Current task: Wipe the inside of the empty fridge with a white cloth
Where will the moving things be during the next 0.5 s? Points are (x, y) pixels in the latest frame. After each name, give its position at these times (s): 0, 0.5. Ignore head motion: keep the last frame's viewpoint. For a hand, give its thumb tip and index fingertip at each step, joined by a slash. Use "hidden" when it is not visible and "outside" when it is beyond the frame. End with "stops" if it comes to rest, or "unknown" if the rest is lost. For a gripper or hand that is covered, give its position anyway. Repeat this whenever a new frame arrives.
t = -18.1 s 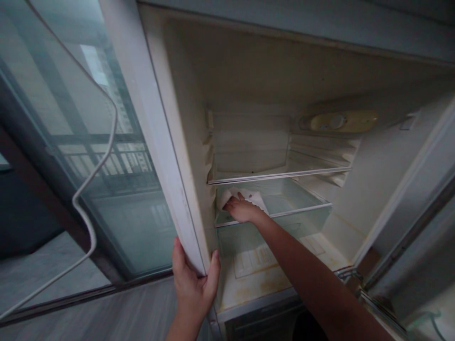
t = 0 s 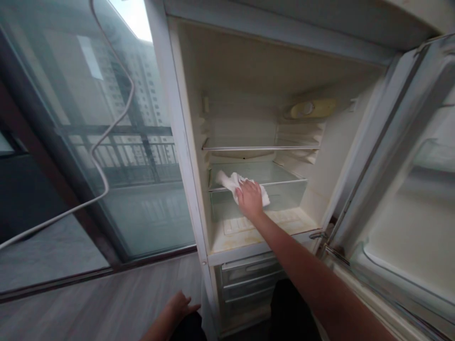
white cloth: (240, 188) (212, 220)
left hand: (184, 315)/(199, 308) (177, 324)/(196, 314)
right hand: (237, 189)/(236, 183) (212, 228)/(207, 220)

